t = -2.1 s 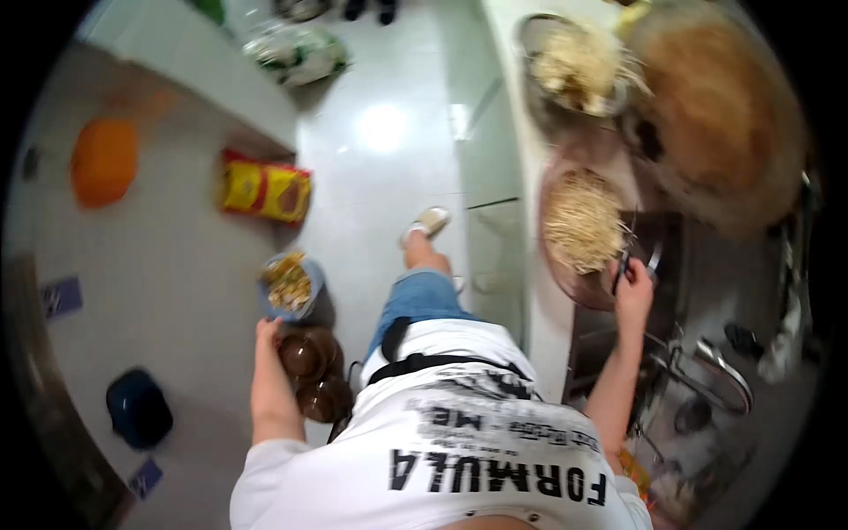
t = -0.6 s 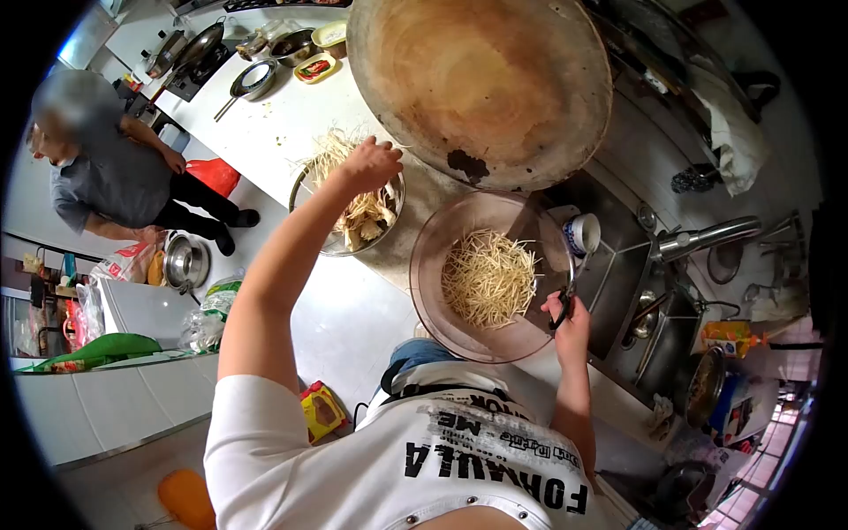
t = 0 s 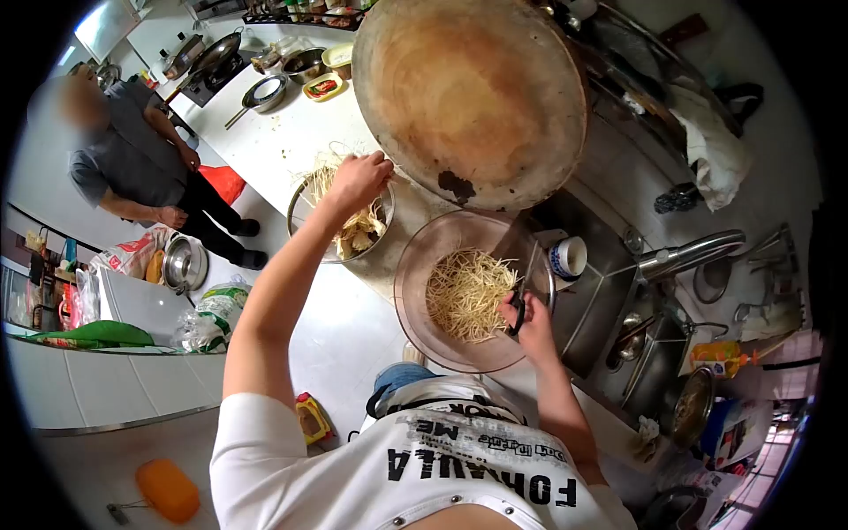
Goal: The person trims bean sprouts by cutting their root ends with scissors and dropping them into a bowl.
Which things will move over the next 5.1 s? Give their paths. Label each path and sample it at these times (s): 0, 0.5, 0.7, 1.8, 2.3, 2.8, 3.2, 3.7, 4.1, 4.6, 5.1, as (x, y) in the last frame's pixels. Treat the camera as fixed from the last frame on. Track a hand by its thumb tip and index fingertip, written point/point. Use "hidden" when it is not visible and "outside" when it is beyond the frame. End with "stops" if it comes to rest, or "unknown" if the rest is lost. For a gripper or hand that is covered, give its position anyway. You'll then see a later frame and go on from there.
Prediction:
black-handled scissors: (521, 294) (511, 281) (500, 298) (538, 294) (481, 307) (563, 271) (583, 289) (505, 290) (612, 291) (574, 278) (549, 271)
bunch of pale sprouts: (374, 170) (481, 262) (470, 275) (495, 290) (488, 286) (483, 300) (486, 302) (498, 309) (496, 307) (505, 304) (504, 316)
left hand: (385, 182)/(385, 179) (447, 297)/(431, 272) (474, 288)/(483, 287) (486, 316)/(511, 281) (483, 320)/(500, 296) (476, 322)/(506, 288) (477, 323)/(500, 288) (490, 329)/(512, 301) (488, 321)/(510, 295) (517, 321)/(521, 324) (521, 320)/(528, 315)
right hand: (502, 305)/(505, 303) (484, 297)/(506, 300) (478, 313)/(487, 298) (521, 297)/(529, 294) (506, 304)/(505, 298) (550, 279)/(559, 274) (573, 295)/(580, 291) (508, 303)/(515, 292) (592, 303)/(590, 300) (556, 288)/(555, 286) (520, 280)/(527, 272)

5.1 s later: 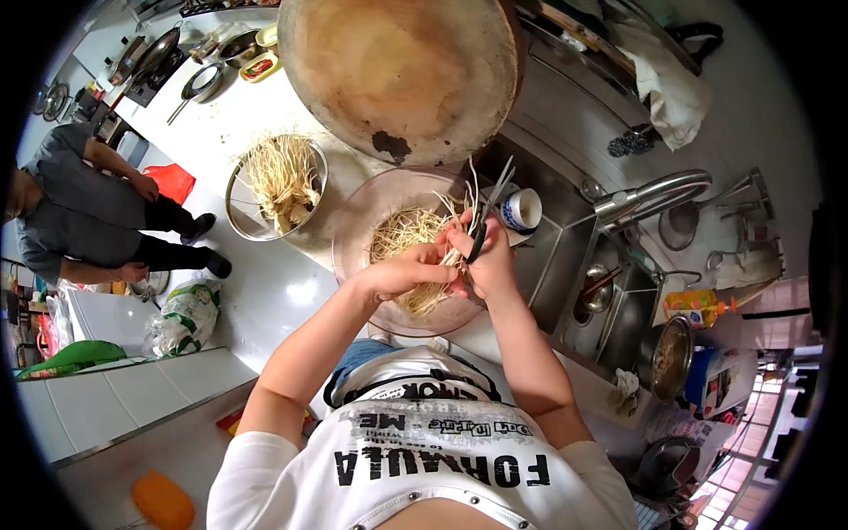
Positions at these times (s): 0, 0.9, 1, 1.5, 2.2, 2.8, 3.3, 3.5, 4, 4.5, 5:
black-handled scissors: (485, 217) (580, 213) (588, 220) (547, 272) (537, 272) (451, 287) (444, 305) (433, 300) (451, 283) (466, 236) (479, 232)
bunch of pale sprouts: (440, 272) (385, 265) (380, 264) (369, 261) (373, 252) (384, 260) (363, 264) (380, 278) (380, 274) (414, 271) (391, 271)
left hand: (457, 273)/(468, 268) (407, 255)/(407, 278) (401, 255)/(397, 278) (386, 246)/(380, 272) (389, 237)/(388, 259) (407, 244)/(413, 262) (394, 244)/(396, 266) (414, 267)/(409, 282) (413, 275)/(405, 269) (421, 306)/(423, 218) (395, 273)/(400, 277)
right hand: (453, 230)/(461, 221) (545, 217)/(545, 208) (551, 220)/(551, 215) (540, 281)/(535, 275) (540, 271)/(529, 283) (444, 310)/(435, 308) (441, 325)/(435, 328) (433, 318)/(429, 322) (439, 298)/(436, 306) (434, 260)/(436, 252) (458, 243)/(457, 245)

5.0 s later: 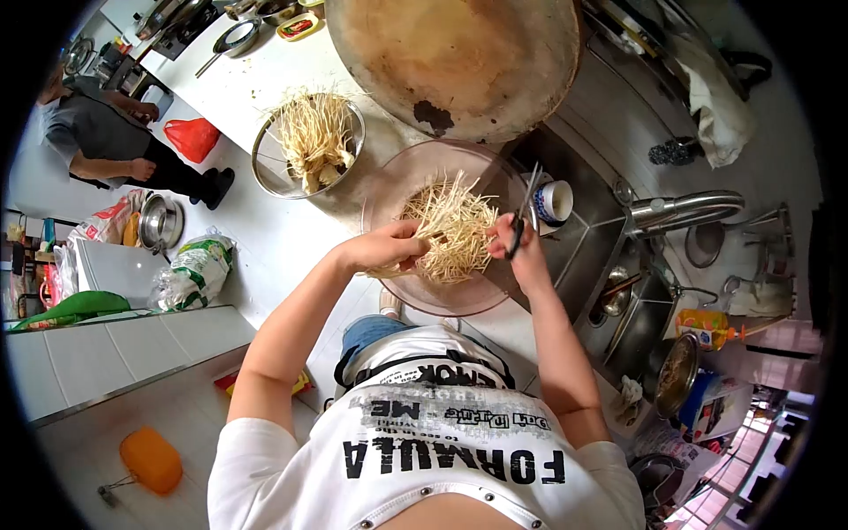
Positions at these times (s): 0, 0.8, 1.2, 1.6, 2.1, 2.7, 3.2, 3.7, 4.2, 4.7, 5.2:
black-handled scissors: (521, 216) (469, 266) (491, 240) (505, 201) (478, 237) (494, 263) (476, 266) (473, 269) (472, 273) (476, 264) (490, 219)
bunch of pale sprouts: (427, 244) (430, 251) (443, 249) (443, 244) (420, 216) (409, 225) (418, 230) (414, 236) (440, 257) (423, 246) (442, 250)
left hand: (431, 247)/(434, 251) (442, 253)/(435, 263) (449, 229)/(451, 240) (443, 277)/(440, 261) (427, 233)/(438, 223) (424, 246)/(429, 241) (427, 236)/(433, 248) (424, 238)/(433, 252) (445, 257)/(440, 274) (441, 233)/(436, 255) (444, 271)/(449, 250)
right hand: (498, 223)/(496, 226) (470, 285)/(465, 291) (480, 239)/(464, 249) (479, 213)/(481, 212) (446, 249)/(449, 247) (482, 275)/(477, 275) (471, 284)/(467, 291) (473, 293)/(468, 299) (466, 294)/(471, 291) (467, 275)/(474, 288) (466, 236)/(471, 228)

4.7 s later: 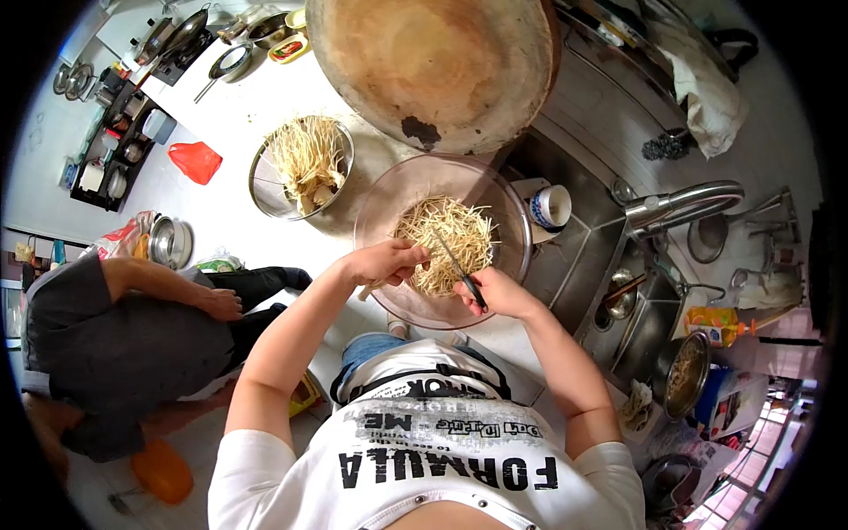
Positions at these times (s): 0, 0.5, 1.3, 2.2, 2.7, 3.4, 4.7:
black-handled scissors: (465, 277) (475, 232) (460, 284) (457, 290) (468, 261) (454, 303) (453, 289)
bunch of pale sprouts: (411, 262) (429, 265) (430, 268) (419, 256) (427, 257) (418, 237) (426, 245)
left hand: (427, 248)/(424, 270) (429, 286)/(437, 265) (435, 261)/(438, 271) (425, 253)/(422, 268) (430, 256)/(434, 252) (412, 242)/(419, 248) (425, 259)/(421, 256)
right hand: (455, 288)/(464, 301) (451, 250)/(457, 241) (451, 301)/(460, 308) (446, 299)/(460, 317) (452, 271)/(453, 278) (448, 315)/(451, 317) (445, 303)/(443, 306)

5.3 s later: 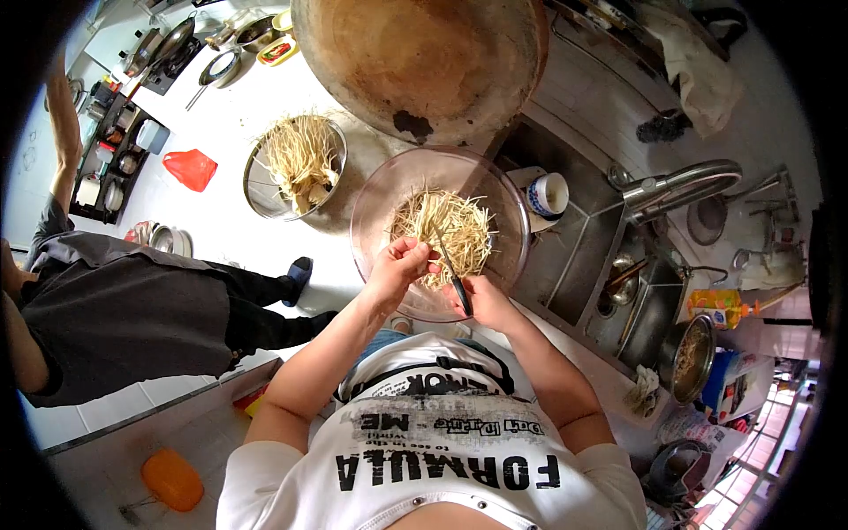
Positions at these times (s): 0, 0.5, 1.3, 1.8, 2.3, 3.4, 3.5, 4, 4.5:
black-handled scissors: (454, 278) (458, 274) (457, 277) (457, 281) (456, 285) (502, 248) (499, 248) (472, 250) (452, 245)
bunch of pale sprouts: (425, 242) (428, 264) (418, 262) (419, 261) (412, 254) (329, 355) (342, 380) hidden hidden
left hand: (423, 245)/(422, 248) (427, 256)/(431, 261) (421, 252)/(421, 265) (424, 259)/(417, 270) (429, 262)/(416, 268) (328, 361)/(334, 361) (341, 385)/(348, 385) (358, 461)/(361, 469) (424, 285)/(428, 261)
right hand: (448, 290)/(452, 301) (450, 290)/(452, 297) (454, 293)/(449, 299) (459, 300)/(466, 307) (453, 299)/(469, 312) (495, 260)/(491, 267) (498, 256)/(490, 266) (474, 258)/(466, 264) (446, 259)/(450, 251)

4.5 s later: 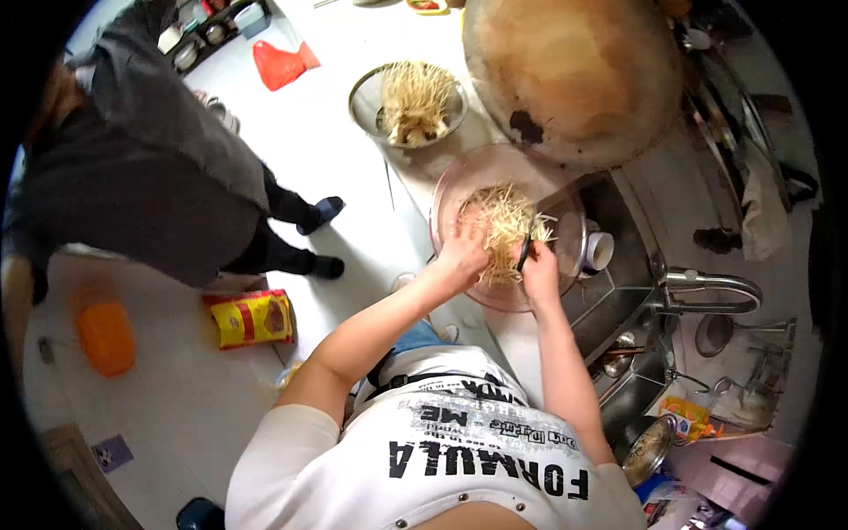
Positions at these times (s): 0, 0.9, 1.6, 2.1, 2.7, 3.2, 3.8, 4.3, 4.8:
black-handled scissors: (529, 238) (598, 273) (615, 288) (626, 292) (622, 292) (615, 280) (615, 279) (588, 267) (517, 199)
bunch of pale sprouts: hidden hidden hidden hidden (414, 71) (414, 71) (396, 78) (406, 65) (554, 166)
left hand: (495, 257)/(508, 239) (472, 213)/(474, 209) (461, 241)/(459, 237) (600, 233)/(609, 231) (409, 115)/(399, 94) (437, 131)/(449, 124) (388, 115)/(374, 78) (388, 87)/(380, 87) (480, 201)/(484, 188)
right hand: (518, 248)/(523, 243) (572, 268)/(580, 268) (590, 283)/(598, 284) (604, 284)/(608, 285) (597, 285)/(603, 285) (588, 277)/(594, 277) (588, 276)/(593, 276) (563, 267)/(571, 266) (501, 192)/(492, 187)

